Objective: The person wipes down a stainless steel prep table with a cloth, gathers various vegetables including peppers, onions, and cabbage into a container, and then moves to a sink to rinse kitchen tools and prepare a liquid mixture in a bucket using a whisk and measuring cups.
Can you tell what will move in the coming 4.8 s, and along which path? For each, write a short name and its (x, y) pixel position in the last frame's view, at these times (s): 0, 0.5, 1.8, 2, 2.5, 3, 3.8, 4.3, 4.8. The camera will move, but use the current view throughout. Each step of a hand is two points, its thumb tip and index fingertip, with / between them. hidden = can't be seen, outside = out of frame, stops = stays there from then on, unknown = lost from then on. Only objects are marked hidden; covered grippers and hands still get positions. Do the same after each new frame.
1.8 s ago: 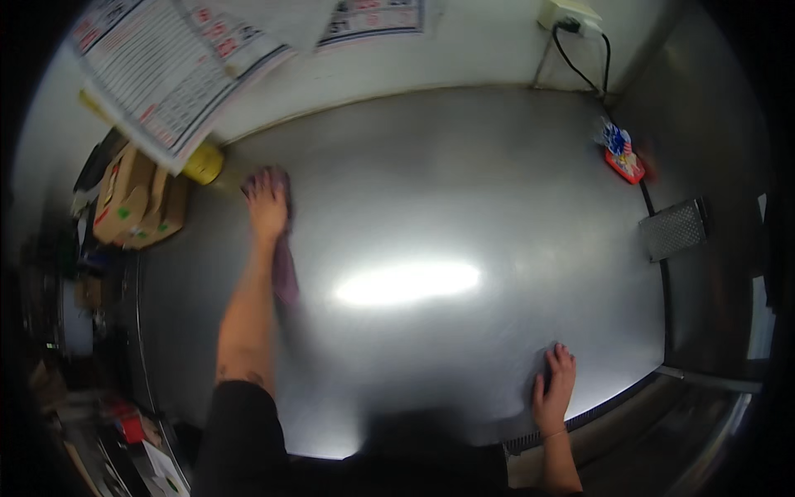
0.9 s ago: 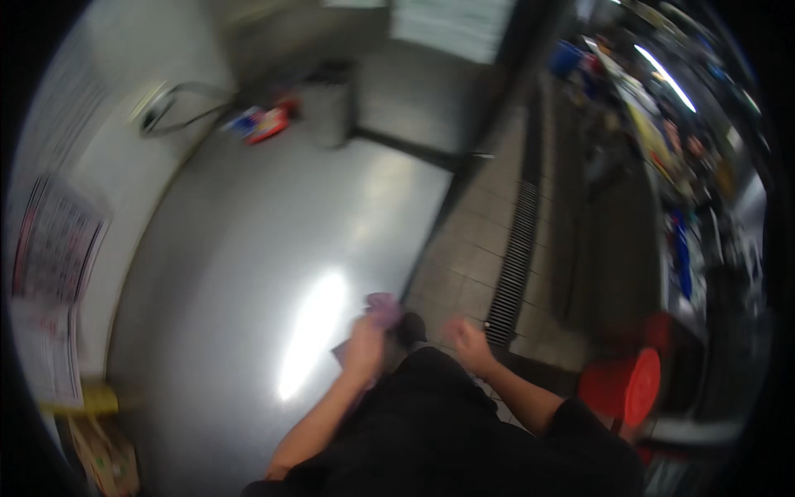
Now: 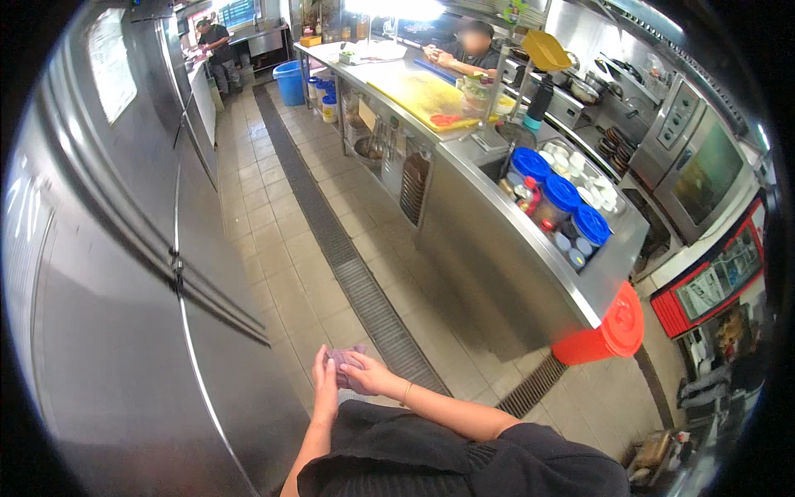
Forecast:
purple cloth: (347, 364) (386, 206) (391, 80) (332, 93) (382, 78) (395, 75) (344, 98) (410, 99) (422, 88)
left hand: (327, 360)/(326, 349) (354, 195)/(356, 201) (294, 163)/(293, 172) (297, 164)/(296, 173) (297, 161)/(298, 167) (308, 143)/(308, 148) (319, 139)/(317, 144) (385, 88)/(386, 90) (419, 88)/(425, 80)
right hand: (342, 366)/(342, 348) (400, 176)/(396, 176) (371, 78)/(370, 74) (342, 80)/(335, 75) (375, 75)/(376, 72) (398, 64)/(400, 60) (354, 86)/(353, 86) (421, 112)/(436, 107) (424, 131)/(427, 127)

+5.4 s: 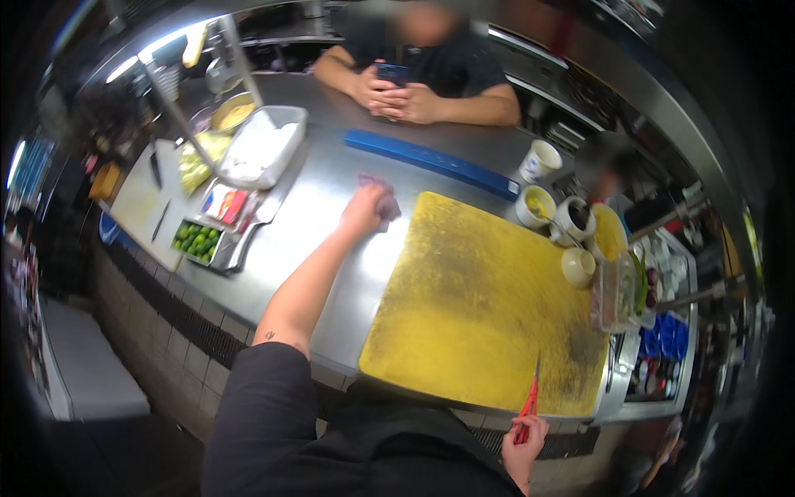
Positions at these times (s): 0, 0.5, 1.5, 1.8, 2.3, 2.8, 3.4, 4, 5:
purple cloth: (384, 204) (315, 372) (196, 318) (176, 240) (202, 228) (203, 230) (173, 231) (273, 287) (278, 295)
red-handled scissors: (530, 404) (446, 335) (173, 85) (165, 95) (165, 95) (165, 95) (165, 95) hidden hidden
long metal tweezers: (160, 221) (160, 221) (160, 221) (160, 221) (160, 221) (165, 217) (116, 264) (135, 199) outside
left hand: (380, 213)/(390, 193) (310, 386)/(316, 369) (183, 321)/(180, 304) (163, 248)/(155, 227) (191, 229)/(187, 203) (166, 229)/(166, 229) (117, 271)/(119, 265) (136, 216)/(146, 207) outside
right hand: (515, 431)/(518, 423) (450, 355)/(442, 338) (166, 67)/(171, 63) (133, 177)/(139, 164) (275, 343)/(272, 338) (236, 313)/(234, 311) (166, 227)/(164, 223) (272, 297)/(284, 266) (356, 483)/(351, 481)

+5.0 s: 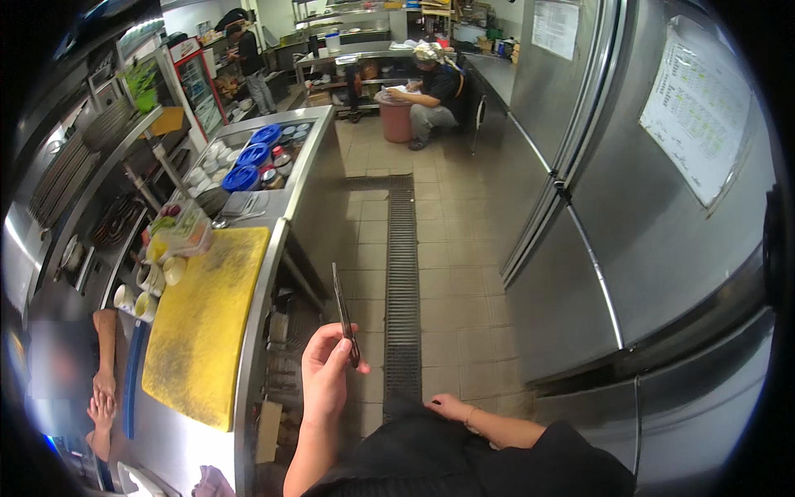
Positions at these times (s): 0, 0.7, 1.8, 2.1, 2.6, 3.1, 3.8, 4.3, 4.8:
long metal tweezers: (344, 316) (342, 211) (409, 109) (404, 108) (357, 115) (314, 138) (207, 82) (152, 79) hidden
left hand: (347, 340)/(349, 330) (338, 232)/(342, 225) (406, 124)/(402, 113) (399, 122)/(396, 113) (352, 130)/(343, 128) (301, 162)/(293, 159) (242, 264)/(239, 266) (245, 263)/(244, 267) (240, 255)/(241, 261)
right hand: (423, 405)/(431, 407) (433, 369)/(435, 373) (469, 279)/(469, 282) (462, 281)/(464, 282) (403, 249)/(403, 250) (310, 143)/(308, 140) (216, 86)/(219, 81) (151, 65)/(150, 67) (161, 72)/(154, 66)

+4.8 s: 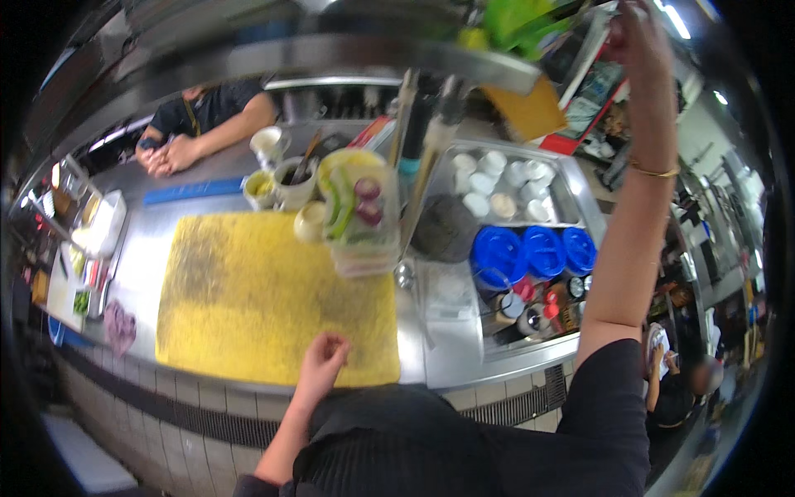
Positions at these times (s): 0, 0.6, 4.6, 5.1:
small pale yellow bowl: (312, 222) (312, 222) (83, 347) (72, 293)
long metal spoon: (414, 298) (414, 298) (70, 322) (63, 274)
left hand: (351, 343)/(348, 342) (337, 254)/(337, 252) unknown
right hand: (627, 24)/outside (438, 325)/(438, 312) (74, 330)/(77, 344) (65, 286)/(67, 296)

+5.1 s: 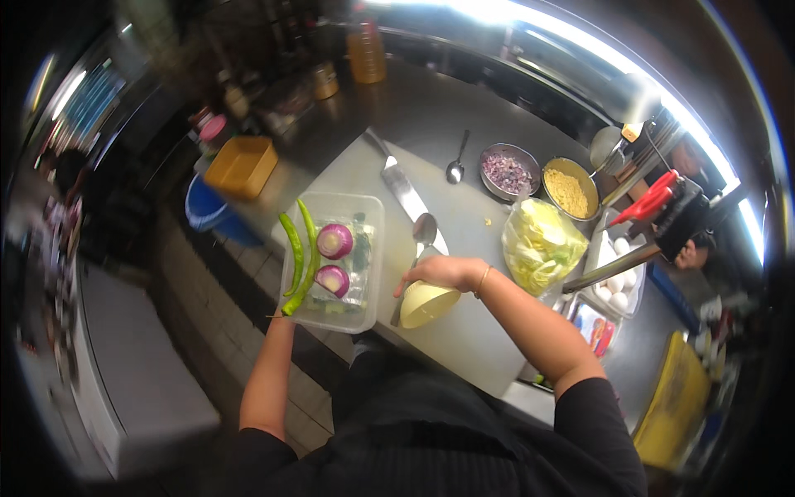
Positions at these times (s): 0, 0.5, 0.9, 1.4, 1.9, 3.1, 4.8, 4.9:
small pale yellow bowl: (427, 303) (391, 285) (392, 262) stops
long metal spoon: (416, 255) hidden hidden hidden (366, 222) stops
steel chef's knife: (401, 186) (401, 186) (401, 186) (411, 170) (528, 317) (537, 325) (521, 306) (521, 306)
plastic bag of cabbage: (542, 244) (542, 244) (542, 244) (542, 244) (542, 244) (444, 95) (344, 117) (344, 117)
right hand: (407, 279)/(398, 296) (385, 246)/(388, 248) (400, 225)/(405, 211) (387, 131)/(397, 123) (552, 366)/(564, 347) (488, 409)/(484, 406) (547, 216)/(560, 204) (546, 224)/(560, 211)

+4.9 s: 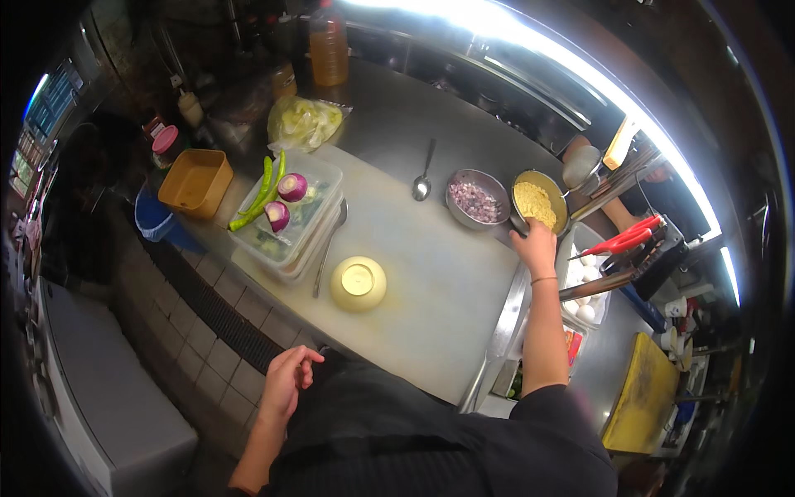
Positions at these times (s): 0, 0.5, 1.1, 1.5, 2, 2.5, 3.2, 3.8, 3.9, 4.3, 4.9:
peeled red onion half: (292, 188) (292, 188) (291, 187) (264, 280) (275, 283) hidden hidden (414, 280) stops
peeled red onion half: (277, 216) (277, 216) (278, 206) (281, 212) (249, 285) (277, 298) (441, 281) (471, 267) stops
small pale yellow bowl: (358, 283) (358, 283) (358, 283) (358, 283) (358, 283) (358, 283) (366, 279) (368, 284) (368, 284) (358, 300) (204, 337)
long metal spoon: (328, 247) (328, 247) (328, 247) (328, 247) (328, 247) (328, 247) (328, 247) (328, 247) (328, 247) (328, 247) (344, 279)
small metal spoon: (425, 174) (425, 174) (425, 174) (425, 174) (425, 174) (425, 174) (425, 174) (388, 138) (410, 111) (385, 217) hidden
left hand: (301, 347)/(319, 359) (294, 346)/(313, 344) (247, 311)/(252, 310) (242, 259)/(267, 264) (272, 256)/(290, 260) (274, 279)/(301, 285) (377, 301)/(367, 255) (383, 303)/(366, 264) (383, 304)/(368, 264) (370, 324)/(350, 278) (189, 335)/(200, 319)
right hand: (513, 231)/(527, 218) (464, 216)/(470, 208) (290, 216)/(283, 185) (278, 235)/(278, 207) (256, 295)/(249, 268) (273, 310)/(273, 279) (436, 281)/(444, 268) (409, 148)/(408, 142) (418, 134)/(416, 127) (365, 241)/(383, 233) (389, 236)/(397, 224)

